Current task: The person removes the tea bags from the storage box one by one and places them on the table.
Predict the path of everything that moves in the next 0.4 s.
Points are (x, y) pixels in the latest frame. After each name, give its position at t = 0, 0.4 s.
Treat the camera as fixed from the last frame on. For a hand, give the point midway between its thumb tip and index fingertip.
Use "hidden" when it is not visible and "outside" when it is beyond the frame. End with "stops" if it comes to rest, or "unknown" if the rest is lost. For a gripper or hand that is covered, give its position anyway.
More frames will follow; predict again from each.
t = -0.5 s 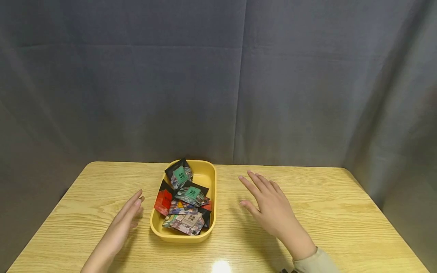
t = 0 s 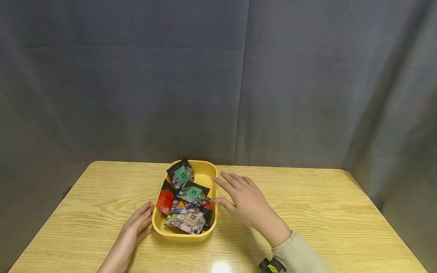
right hand: (215, 186) (200, 186)

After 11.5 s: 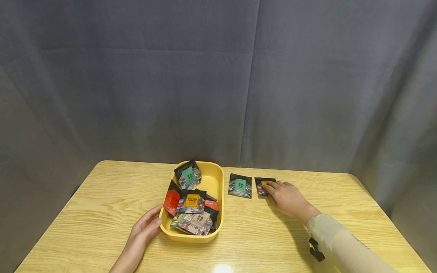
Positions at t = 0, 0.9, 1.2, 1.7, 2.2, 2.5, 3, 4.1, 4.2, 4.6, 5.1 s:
black tea bag with orange label: (192, 202) (192, 202) (192, 202) (192, 202) (192, 202) (192, 202) (191, 202) (193, 197) (195, 195) (204, 192) (224, 187)
right hand: (264, 188) (251, 189) (240, 190) (220, 191) (198, 196) (192, 198) (193, 201) (200, 192) (201, 190) (207, 188) (231, 182)

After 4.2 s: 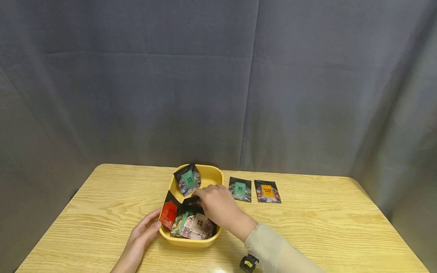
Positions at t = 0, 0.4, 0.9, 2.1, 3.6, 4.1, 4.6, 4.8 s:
black tea bag with orange label: (195, 199) (203, 196) (224, 190) (269, 193) (290, 193) stops
right hand: (200, 194) (207, 192) (230, 185) (277, 183) (288, 193) (287, 195) (275, 193) (266, 195)

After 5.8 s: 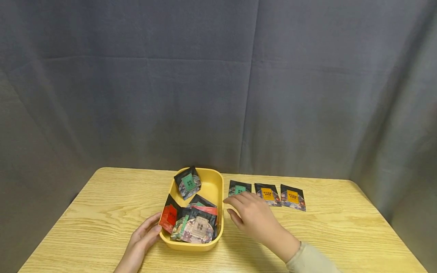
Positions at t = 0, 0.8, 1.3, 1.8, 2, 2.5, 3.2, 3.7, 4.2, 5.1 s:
black tea bag with beige label: (199, 227) (199, 227) (197, 228) (195, 229) (195, 230) (194, 226) (200, 215) (221, 207) (245, 201) (280, 202)
right hand: (226, 202) (202, 211) (195, 217) (193, 217) (193, 215) (191, 211) (200, 199) (223, 192) (246, 188) (280, 189)

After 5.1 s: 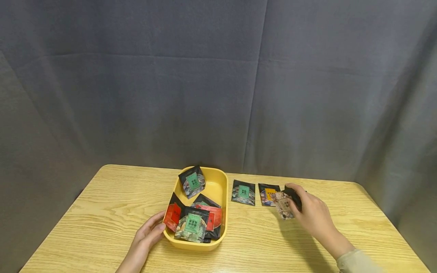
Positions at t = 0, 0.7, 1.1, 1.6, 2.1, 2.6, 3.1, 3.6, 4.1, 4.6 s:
black tea bag with beige label: (287, 203) (318, 204) (326, 200) (329, 201) (326, 202) (326, 206) stops
right hand: (284, 190) (317, 187) (327, 184) (333, 187) (331, 191) (330, 195) (317, 187) (297, 187) (276, 190) (253, 195)

